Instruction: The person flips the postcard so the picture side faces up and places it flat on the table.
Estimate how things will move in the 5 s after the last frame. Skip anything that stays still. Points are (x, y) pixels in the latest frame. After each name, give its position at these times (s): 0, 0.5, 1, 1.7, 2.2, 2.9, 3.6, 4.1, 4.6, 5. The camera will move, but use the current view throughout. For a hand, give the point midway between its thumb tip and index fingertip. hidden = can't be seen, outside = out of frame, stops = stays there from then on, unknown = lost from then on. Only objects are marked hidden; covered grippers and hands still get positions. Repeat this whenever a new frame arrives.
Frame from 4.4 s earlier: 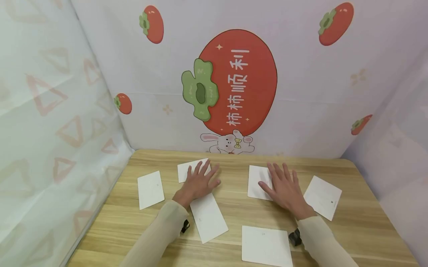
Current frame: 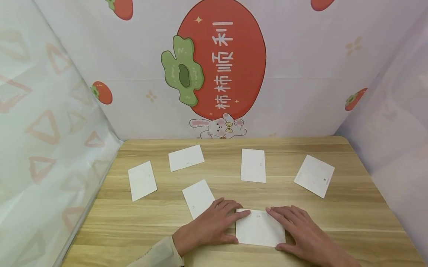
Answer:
green and white postcard: (260, 228) (259, 218) (258, 209) (259, 206) (259, 207) (260, 211) (262, 214) (261, 217) stops
left hand: (245, 229) (241, 213) (240, 205) (242, 201) (243, 203) (245, 210) (243, 221) (243, 230) (242, 235) (234, 230)
right hand: (272, 231) (270, 221) (269, 210) (274, 202) (276, 201) (279, 210) (280, 221) (278, 225) (277, 228) (267, 227)

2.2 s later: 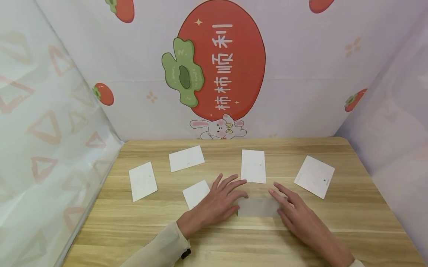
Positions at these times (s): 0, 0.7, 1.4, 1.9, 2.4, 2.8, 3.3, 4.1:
green and white postcard: (259, 207) (259, 212) (262, 214) (261, 217) stops
left hand: (243, 203) (244, 210) (242, 221) (242, 230) (242, 235) (234, 231) (209, 209) (193, 202)
right hand: (276, 201) (278, 211) (279, 222) (278, 225) (276, 229) (266, 227) (242, 217) (210, 210)

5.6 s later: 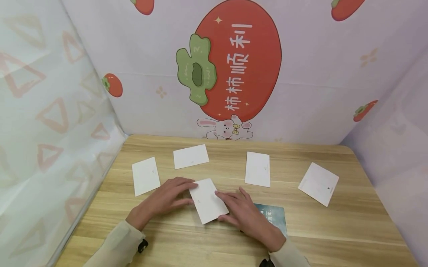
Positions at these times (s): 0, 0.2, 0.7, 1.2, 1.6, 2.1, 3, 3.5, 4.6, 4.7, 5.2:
blue and white postcard with small text: (208, 200) (209, 201) (208, 202) (207, 202) (207, 202) (209, 196) (213, 192) (213, 195) (211, 200) stops
left hand: (194, 196) (193, 193) (188, 191) (187, 190) (187, 190) (188, 190) (191, 186) (191, 189) (188, 198) stops
right hand: (217, 208) (218, 208) (218, 209) (217, 211) (219, 206) (226, 194) (228, 191) (227, 190) (224, 196) stops

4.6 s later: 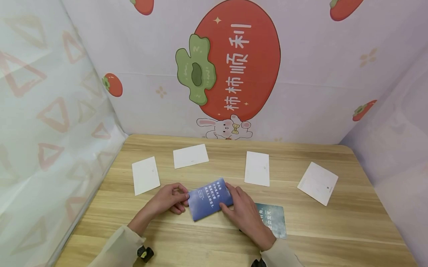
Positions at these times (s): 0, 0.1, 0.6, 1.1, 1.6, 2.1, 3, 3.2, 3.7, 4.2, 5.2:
left hand: (188, 197) (188, 197) (189, 197) (189, 197) (189, 192) (206, 183) (235, 164) (238, 163) (241, 158) (246, 163) (247, 165)
right hand: (223, 195) (223, 196) (223, 196) (223, 197) (235, 191) (253, 180) (271, 163) (272, 162) (278, 159) (274, 162) (275, 163)

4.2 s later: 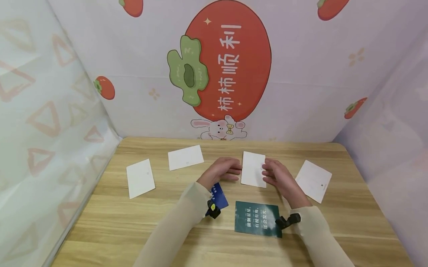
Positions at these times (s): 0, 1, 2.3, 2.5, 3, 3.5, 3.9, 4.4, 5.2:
navy and white postcard with large text: (253, 169) (251, 167) (253, 168) (255, 166) (256, 162) (255, 160) (253, 162) stops

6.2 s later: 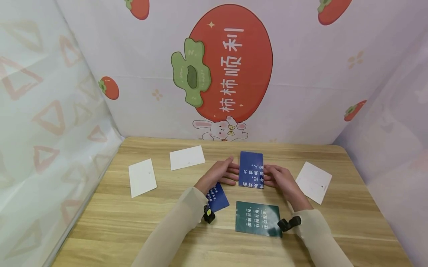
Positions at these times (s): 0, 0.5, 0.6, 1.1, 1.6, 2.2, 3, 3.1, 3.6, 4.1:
left hand: (237, 163) (235, 163) (233, 163) (216, 158) (185, 152) (171, 151) (165, 152) stops
right hand: (268, 167) (268, 167) (268, 167) (254, 158) (228, 154) (214, 151) (204, 150) stops

